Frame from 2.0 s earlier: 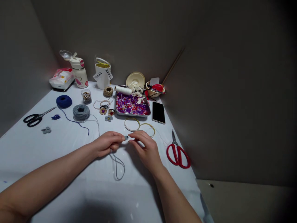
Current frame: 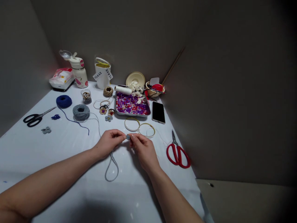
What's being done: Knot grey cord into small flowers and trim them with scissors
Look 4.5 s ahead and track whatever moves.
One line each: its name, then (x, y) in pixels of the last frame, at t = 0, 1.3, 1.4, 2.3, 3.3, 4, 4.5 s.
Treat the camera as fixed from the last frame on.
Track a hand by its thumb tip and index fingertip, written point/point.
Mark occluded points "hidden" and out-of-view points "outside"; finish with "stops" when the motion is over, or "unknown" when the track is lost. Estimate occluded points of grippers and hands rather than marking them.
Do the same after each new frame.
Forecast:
red-handled scissors: (177, 152) (177, 152) (177, 152) (177, 152) (175, 148) (150, 180) (131, 175)
grey cord with knotted flower: (128, 137) (128, 139) (128, 138) (127, 141) (123, 135) stops
left hand: (128, 136)/(126, 139) (126, 138)/(127, 140) (126, 137)/(126, 138) (126, 139)/(128, 141) (124, 133)/(123, 134) stops
right hand: (131, 135)/(127, 136) (131, 138)/(130, 142) (131, 138)/(130, 141) (129, 139)/(129, 143) (174, 153)/(179, 154) (155, 183)/(146, 166) (133, 169)/(130, 171)

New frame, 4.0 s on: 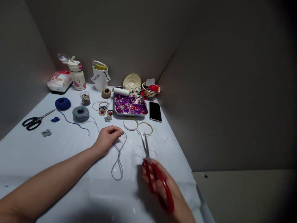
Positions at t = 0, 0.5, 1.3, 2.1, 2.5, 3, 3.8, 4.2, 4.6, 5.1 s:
red-handled scissors: (151, 170) (135, 167) (131, 158) (169, 145) (179, 158) (176, 161) stops
grey cord with knotted flower: (123, 133) (124, 134) (124, 134) (129, 147) (126, 143) (123, 137) (123, 134) stops
thin white thread with needle: (149, 152) (149, 152) (149, 152) (149, 152) (149, 152) (149, 152) (148, 146) (163, 134) (154, 133) (153, 134)
left hand: (123, 131)/(122, 132) (123, 132)/(123, 133) (125, 134)/(125, 136) (131, 146)/(129, 146) (128, 143)/(127, 144) (125, 135)/(125, 137) (125, 132)/(125, 134) stops
right hand: (155, 176)/(146, 162) (134, 165)/(131, 168) (125, 156)/(131, 159) (165, 148)/(173, 144) (176, 164)/(179, 160) (174, 144)/(174, 149) (189, 116)/(188, 117) (203, 100)/(200, 97) (135, 130)/(133, 133) (134, 132)/(131, 135)

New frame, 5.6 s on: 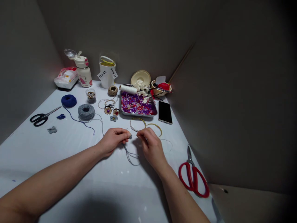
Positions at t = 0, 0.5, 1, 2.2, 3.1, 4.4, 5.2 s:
grey cord with knotted flower: (130, 136) (130, 137) (131, 138) (126, 130) (127, 131) (132, 146) (132, 142)
thin white thread with needle: (168, 142) (167, 142) (167, 141) (137, 144) (117, 162) (141, 167) (135, 182)
left hand: (133, 135)/(132, 136) (133, 135)/(132, 136) (133, 136)/(133, 138) (127, 129)/(127, 130) (127, 128)/(127, 130) (134, 144)/(134, 146) (133, 140)/(134, 143)
right hand: (141, 135)/(138, 138) (137, 136)/(136, 140) (135, 137)/(133, 137) (107, 194)/(102, 187) (107, 215)/(99, 202) (146, 133)/(150, 139) (135, 140)/(133, 143)

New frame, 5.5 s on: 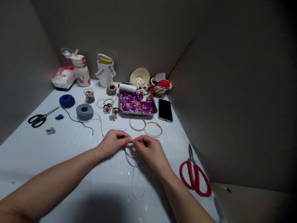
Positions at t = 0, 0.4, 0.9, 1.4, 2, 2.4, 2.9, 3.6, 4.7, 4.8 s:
grey cord with knotted flower: (131, 141) (131, 140) (130, 138) (131, 140) (131, 141) (131, 141) (132, 141) (132, 141) (126, 131) (126, 130)
thin white thread with needle: (134, 183) (133, 183) (133, 183) (133, 183) (133, 183) (133, 183) (133, 183) (133, 183) (125, 180) (124, 180)
left hand: (132, 140)/(132, 142) (133, 139)/(132, 140) (133, 137)/(132, 138) (133, 139)/(132, 139) (133, 140)/(132, 139) (134, 140)/(133, 139) (135, 141)/(134, 141) (134, 140)/(133, 141) (126, 129)/(126, 130) (126, 129)/(126, 129)
right hand: (134, 140)/(133, 145) (135, 140)/(136, 145) (140, 137)/(134, 133) (143, 137)/(137, 138) (141, 138)/(135, 140) (140, 138)/(135, 140) (137, 139)/(134, 142) (137, 140)/(135, 137) unknown

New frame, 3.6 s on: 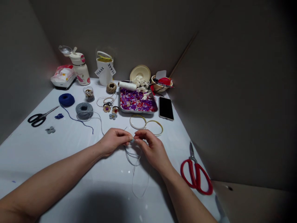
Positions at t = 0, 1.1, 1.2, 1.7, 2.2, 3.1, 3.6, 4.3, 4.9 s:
grey cord with knotted flower: (132, 140) (126, 130) (126, 129) (127, 130) (125, 128) (130, 134) (129, 134) (125, 129) (131, 134)
thin white thread with needle: (133, 182) (124, 179) (123, 179) (114, 158) (117, 193) (128, 194) (128, 196) (130, 183) (131, 191)
left hand: (135, 139)/(133, 140) (126, 128)/(126, 129) (126, 128)/(126, 128) (127, 128)/(127, 128) (125, 127)/(126, 127) (131, 133)/(131, 134) (128, 132)/(130, 133) (127, 127)/(126, 127) (131, 133)/(131, 134)

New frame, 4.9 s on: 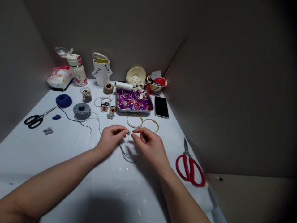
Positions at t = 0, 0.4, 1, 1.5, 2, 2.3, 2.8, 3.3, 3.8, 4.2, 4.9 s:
grey cord with knotted flower: (128, 133) (130, 135) (131, 136) (130, 137) (130, 133) (128, 133) (126, 132) (127, 132) (128, 133) (120, 125) (132, 138)
thin white thread with needle: (129, 186) hidden hidden hidden hidden hidden hidden hidden hidden (145, 155) (166, 149)
left hand: (129, 131)/(129, 132) (130, 133)/(130, 135) (132, 134)/(131, 136) (132, 134)/(130, 137) (130, 132)/(129, 133) (130, 132)/(129, 133) (128, 130)/(128, 130) (128, 130)/(128, 130) (129, 132)/(129, 133) (122, 123)/(121, 125) (134, 137)/(132, 136)
right hand: (134, 134)/(133, 134) (131, 135)/(131, 139) (132, 133)/(133, 138) (131, 135)/(133, 140) (132, 133)/(130, 135) (128, 137)/(130, 143) (129, 135)/(129, 135) (132, 134)/(134, 130) (128, 139)/(131, 147) (147, 164)/(157, 174) (190, 139)/(200, 134)

